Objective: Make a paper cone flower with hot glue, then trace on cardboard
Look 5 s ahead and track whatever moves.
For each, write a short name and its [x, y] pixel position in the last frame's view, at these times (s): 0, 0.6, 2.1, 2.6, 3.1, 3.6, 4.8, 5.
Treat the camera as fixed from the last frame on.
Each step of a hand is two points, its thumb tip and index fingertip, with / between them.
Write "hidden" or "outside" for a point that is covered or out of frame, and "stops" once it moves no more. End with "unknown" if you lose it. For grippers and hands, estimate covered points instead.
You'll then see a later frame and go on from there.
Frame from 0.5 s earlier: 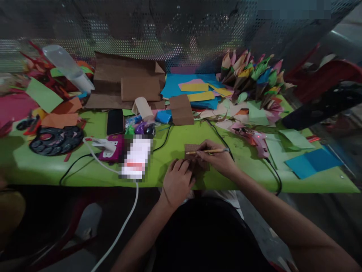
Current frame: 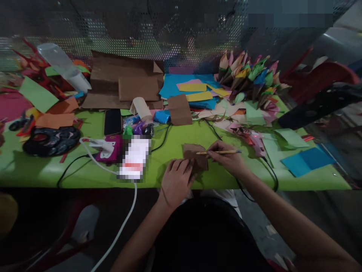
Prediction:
yellow pencil: [218, 153] [225, 153] [209, 158] [219, 158] [232, 159] [207, 162] [208, 164] [209, 165]
left hand: [195, 174]/[194, 160] [194, 178]/[194, 165] [193, 181]/[194, 165] [194, 180]/[194, 165] [193, 184]/[192, 169] stops
right hand: [208, 152]/[209, 155] [211, 153]/[213, 155] [197, 159]/[199, 162] [207, 158]/[209, 161] [218, 157]/[221, 160] [194, 162]/[197, 165] [196, 165]/[199, 167] [196, 165]/[198, 167]

